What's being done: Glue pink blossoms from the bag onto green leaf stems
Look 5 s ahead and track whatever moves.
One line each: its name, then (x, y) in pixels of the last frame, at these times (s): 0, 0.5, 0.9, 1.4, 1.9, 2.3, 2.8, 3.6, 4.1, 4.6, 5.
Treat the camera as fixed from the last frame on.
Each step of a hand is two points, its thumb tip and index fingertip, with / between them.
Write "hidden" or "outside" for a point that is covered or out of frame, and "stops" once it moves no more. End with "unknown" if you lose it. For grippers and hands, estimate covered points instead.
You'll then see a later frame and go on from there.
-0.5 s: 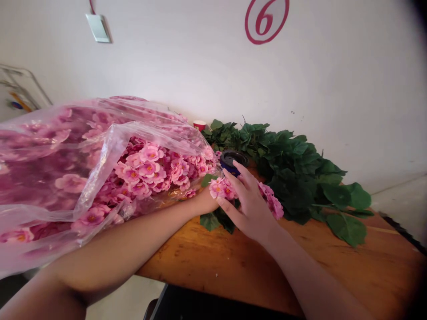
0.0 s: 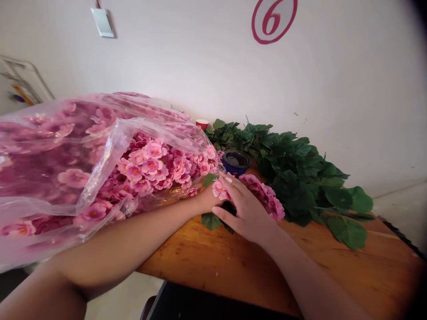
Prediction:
green leaf stem with pink blossoms: (216, 218) (219, 218) (221, 218) (223, 218) stops
small pink blossom sprig: (220, 189) (218, 186) (220, 187) (227, 186) (223, 190) (223, 191) (224, 198) stops
right hand: (216, 209)/(218, 176) (219, 201)/(216, 180) (227, 196)/(215, 180) (229, 189)/(230, 176) (227, 192)/(226, 192) (225, 193)/(225, 197) (233, 199)/(229, 208) (231, 196)/(234, 192) (233, 193)/(243, 202) (236, 195)/(240, 204) (230, 195)/(231, 190)

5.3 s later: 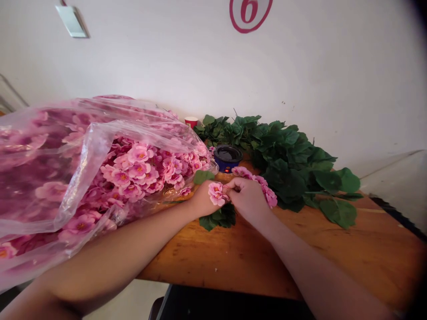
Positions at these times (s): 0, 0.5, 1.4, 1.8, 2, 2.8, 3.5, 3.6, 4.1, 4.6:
green leaf stem with pink blossoms: (219, 217) (219, 216) (219, 215) (214, 216) (215, 214) (217, 213) (219, 206) (220, 207) stops
small pink blossom sprig: (218, 194) (219, 194) (220, 191) (218, 189) (218, 185) (219, 186) (241, 172) (244, 171) (242, 139) (230, 146)
left hand: (227, 199)/(222, 202) (225, 194)/(221, 201) (226, 193)/(219, 200) (223, 195)/(220, 199) (223, 193)/(221, 198) (222, 191)/(222, 195) (227, 194)/(225, 185) (227, 193)/(225, 186) (227, 194)/(226, 190) (226, 195)/(226, 191)
right hand: (227, 189)/(224, 194) (219, 188)/(219, 200) (222, 189)/(225, 192) (215, 195)/(218, 197) (218, 191)/(220, 196) (219, 186)/(217, 190) (243, 166)/(242, 174) (247, 163)/(246, 172) (236, 135)/(242, 141) (226, 143)/(231, 146)

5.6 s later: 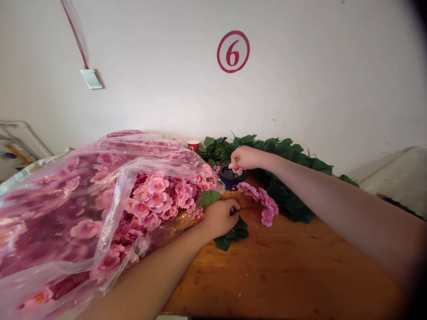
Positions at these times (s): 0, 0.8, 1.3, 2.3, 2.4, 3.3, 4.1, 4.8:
small pink blossom sprig: (236, 169) (262, 195) (262, 196) (263, 196) (262, 197) (261, 196) (266, 196) (262, 199)
right hand: (230, 167)/(237, 169) (260, 192)/(264, 197) (262, 193)/(266, 196) (263, 196)/(268, 197) (264, 197)/(268, 197) (262, 196)/(267, 197) (262, 201)/(258, 199) (262, 209)/(254, 206)

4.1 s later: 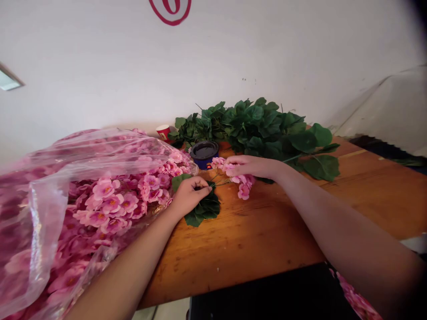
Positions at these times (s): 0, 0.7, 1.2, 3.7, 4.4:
small pink blossom sprig: (233, 171) (234, 173) (234, 172) hidden (231, 182)
right hand: (228, 176)/(227, 175) (235, 184)/(228, 182) (231, 183)/(230, 180) unknown

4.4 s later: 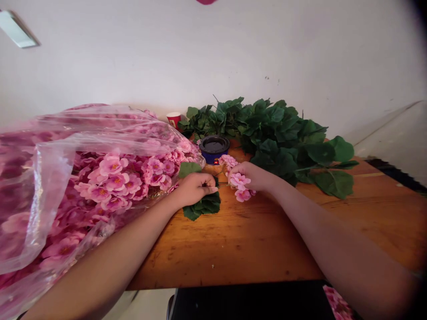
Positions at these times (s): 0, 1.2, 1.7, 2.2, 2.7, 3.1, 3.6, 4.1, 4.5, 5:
small pink blossom sprig: hidden hidden hidden (158, 183) (223, 145) (210, 162) (208, 165) (208, 166) (213, 168) (208, 163)
right hand: (234, 187)/(236, 188) (247, 186)/(235, 181) (167, 200)/(162, 202) (182, 168)/(183, 178) (242, 145)/(252, 158) (221, 172)/(218, 167) (224, 182)/(207, 162) (223, 183)/(206, 166) (219, 175)/(213, 157) (222, 167)/(220, 157)

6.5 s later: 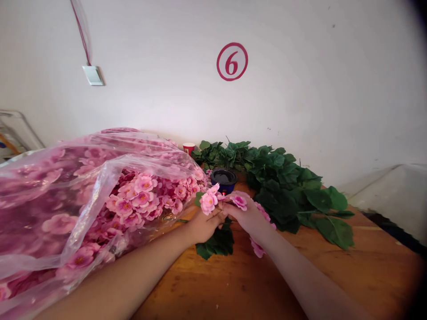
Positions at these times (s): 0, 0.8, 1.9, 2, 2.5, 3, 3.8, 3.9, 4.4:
small pink blossom sprig: (219, 200) (218, 199) (230, 205) (231, 205) (234, 205) (224, 211) (214, 209) (214, 209) (218, 205)
left hand: (227, 212)/(224, 223) (223, 208)/(222, 222) (227, 221)/(228, 225) (227, 221)/(229, 225) (231, 221)/(233, 224) (231, 223)/(234, 215) (231, 218)/(231, 217) (230, 216)/(229, 218) (227, 212)/(225, 217)
right hand: (222, 205)/(223, 209) (219, 207)/(215, 206) (219, 216)/(224, 187) (219, 216)/(225, 184) (223, 208)/(231, 207) (215, 215)/(217, 205) (216, 212)/(213, 217) (215, 212)/(213, 218) (216, 207)/(223, 201)

